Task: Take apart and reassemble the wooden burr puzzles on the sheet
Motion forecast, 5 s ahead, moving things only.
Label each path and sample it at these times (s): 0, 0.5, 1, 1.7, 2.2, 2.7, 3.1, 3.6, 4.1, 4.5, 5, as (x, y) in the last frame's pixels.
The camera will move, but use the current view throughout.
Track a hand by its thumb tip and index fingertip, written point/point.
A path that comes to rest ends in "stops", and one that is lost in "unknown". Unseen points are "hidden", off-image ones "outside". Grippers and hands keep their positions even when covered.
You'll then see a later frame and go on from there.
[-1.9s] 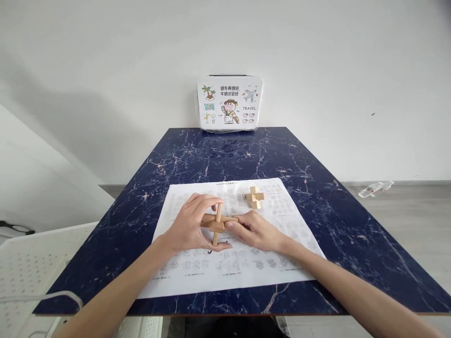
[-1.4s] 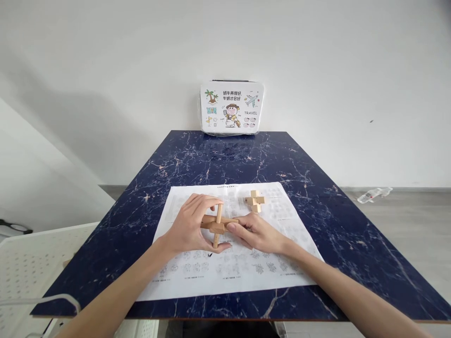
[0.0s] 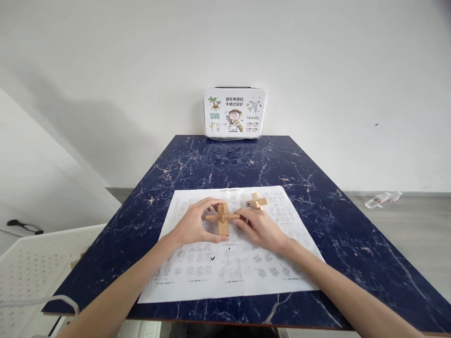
flat slotted wooden slat: (223, 223) (223, 222) (225, 223) (226, 224) (224, 221) (219, 214) (222, 222) (226, 223) (228, 222) (228, 220) (225, 217)
left hand: (228, 240)/(227, 204) (227, 236)/(227, 204) (228, 237)/(227, 208) (230, 238)/(229, 206) (233, 241)/(229, 200) (227, 230)/(225, 189) (234, 242)/(230, 192) (234, 247)/(231, 200) (236, 243)/(232, 200) (235, 238)/(232, 197) (232, 235)/(229, 196)
right hand: (236, 220)/(233, 223) (236, 217)/(233, 223) (236, 218)/(233, 219) (237, 218)/(232, 219) (232, 222)/(231, 225) (229, 227)/(228, 227) (233, 216)/(238, 229) (233, 214)/(241, 230) (232, 210)/(242, 226) (234, 209)/(237, 216) (234, 218)/(227, 211)

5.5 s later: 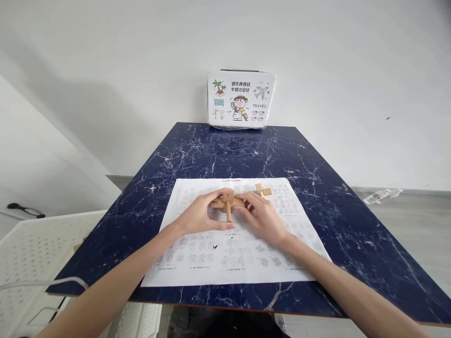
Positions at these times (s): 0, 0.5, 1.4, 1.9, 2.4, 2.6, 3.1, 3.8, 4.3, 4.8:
flat slotted wooden slat: (228, 208) (229, 209) (230, 214) (229, 206) (229, 211) (230, 210) (228, 213) (205, 179) (201, 190) (192, 190)
flat slotted wooden slat: hidden hidden hidden hidden hidden hidden hidden (228, 206) (235, 197) (229, 209)
flat slotted wooden slat: (223, 203) (223, 203) (224, 203) (226, 203) (234, 205) (235, 206) (231, 208) (223, 208) (228, 195) (225, 208)
left hand: (234, 227)/(234, 190) (235, 228)/(233, 193) (236, 232)/(229, 185) (235, 231)/(232, 184) (234, 225)/(235, 191) (231, 219)/(231, 189) (234, 230)/(234, 190) (215, 189)/(205, 167) (211, 194)/(200, 173) (235, 240)/(236, 187)
right hand: (236, 206)/(232, 201) (237, 207)/(232, 201) (238, 209)/(237, 213) (239, 209)/(233, 200) (241, 209)/(234, 205) (240, 209)/(235, 207) (238, 211)/(237, 213) (239, 211)/(236, 216) (241, 200)/(239, 209) (235, 208)/(237, 219)

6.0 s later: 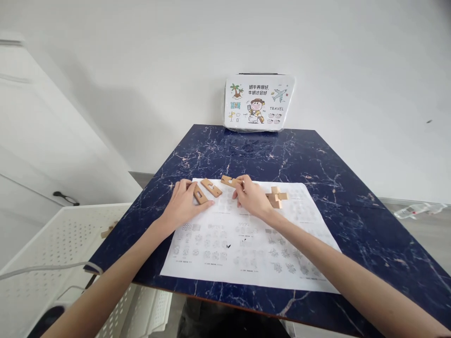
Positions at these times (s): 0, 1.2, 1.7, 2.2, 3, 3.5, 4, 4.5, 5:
flat slotted wooden slat: (231, 181) (212, 185) stops
notched wooden block: (276, 197) (275, 196) (265, 198) (258, 211) (258, 212) (260, 211) (259, 209) (252, 199) (241, 200)
notched wooden block: hidden (270, 196) (261, 196) (252, 207) (251, 208) (252, 208) (252, 208) (273, 198) (268, 204)
left hand: (213, 203)/(201, 187) (243, 201)/(245, 187) (254, 212)/(254, 192) (265, 229)/(260, 198) (264, 230)/(260, 199) (263, 227)/(264, 196) (262, 225)/(263, 195) (257, 214)/(252, 187) (247, 211)/(241, 192)
right hand: (239, 186)/(234, 185) (281, 200)/(280, 192) (273, 202)/(274, 204) (266, 213)/(263, 208) (267, 210)/(265, 213) (267, 206)/(268, 216) (268, 205)/(270, 218) (283, 191)/(290, 210) (275, 195)/(285, 216)

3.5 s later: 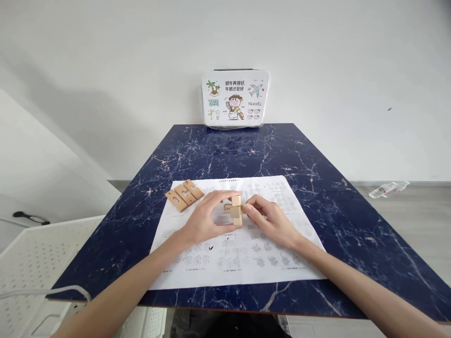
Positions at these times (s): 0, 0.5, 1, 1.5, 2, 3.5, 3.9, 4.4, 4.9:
notched wooden block: (237, 211) (235, 210) (228, 200) (220, 202) hidden (226, 203) (190, 222) (163, 203) (162, 207)
notched wooden block: (229, 209) (228, 209) (248, 197) (245, 204) (235, 214) (226, 218) (192, 236) (166, 221) (162, 226)
left hand: (242, 227)/(241, 195) (241, 226)/(239, 195) (235, 215)/(228, 187) (228, 212)/(221, 193) (244, 230)/(242, 200) (241, 226)/(238, 199) (206, 235)/(201, 212) (180, 217)/(167, 194) (244, 220)/(244, 216)
right hand: (244, 206)/(247, 216) (245, 205)/(249, 217) (258, 189)/(268, 207) (252, 194)/(264, 213) (244, 199)/(253, 220) (249, 208)/(240, 204) (250, 210)/(241, 207) (249, 212)/(241, 209) (249, 212)/(242, 212)

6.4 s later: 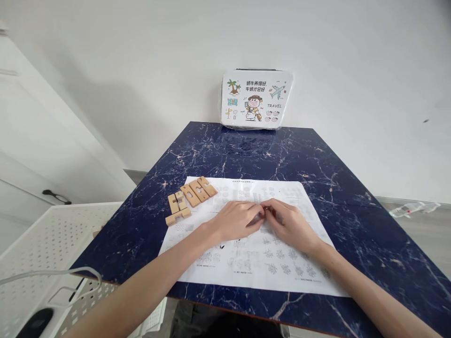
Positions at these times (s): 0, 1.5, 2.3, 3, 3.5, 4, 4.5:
flat slotted wooden slat: (199, 191) (199, 191) hidden hidden hidden hidden (243, 209)
flat slotted wooden slat: (207, 187) (207, 185) hidden hidden hidden (253, 207) (254, 212)
left hand: (262, 220)/(262, 219) (248, 200)/(242, 188) (226, 183)/(206, 170) (234, 186)/(216, 172) (233, 187)/(215, 173) (259, 206)/(262, 189) (239, 188)/(244, 192)
right hand: (266, 211)/(260, 214) (269, 211)/(261, 211) (269, 210)/(262, 212) (268, 210)/(261, 212) (269, 210)/(261, 211) (268, 210)/(261, 211) (258, 221)/(254, 201)

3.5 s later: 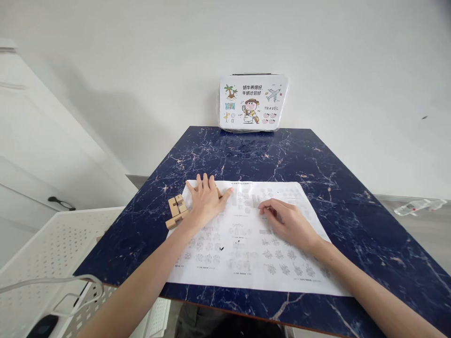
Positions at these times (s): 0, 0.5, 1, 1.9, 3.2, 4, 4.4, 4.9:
flat slotted wooden slat: hidden hidden (241, 211) (242, 209) (253, 192) (261, 191) (255, 186) (257, 185)
flat slotted wooden slat: hidden (250, 209) (252, 214) (260, 219) (261, 200) (266, 202) (260, 199) (260, 198)
left hand: (232, 189)/(214, 176) (257, 207)/(260, 191) (237, 190)/(243, 194) (239, 196)/(228, 198) (251, 191)/(261, 186) (260, 205)/(269, 182) (254, 198)/(262, 179) (258, 203)/(260, 179)
right hand: (267, 211)/(259, 212) (266, 210)/(259, 212) (256, 222)/(252, 202) (255, 225)/(258, 213) (265, 202)/(267, 213) (265, 203)/(269, 215) (265, 202)/(262, 212) (265, 203)/(263, 213)

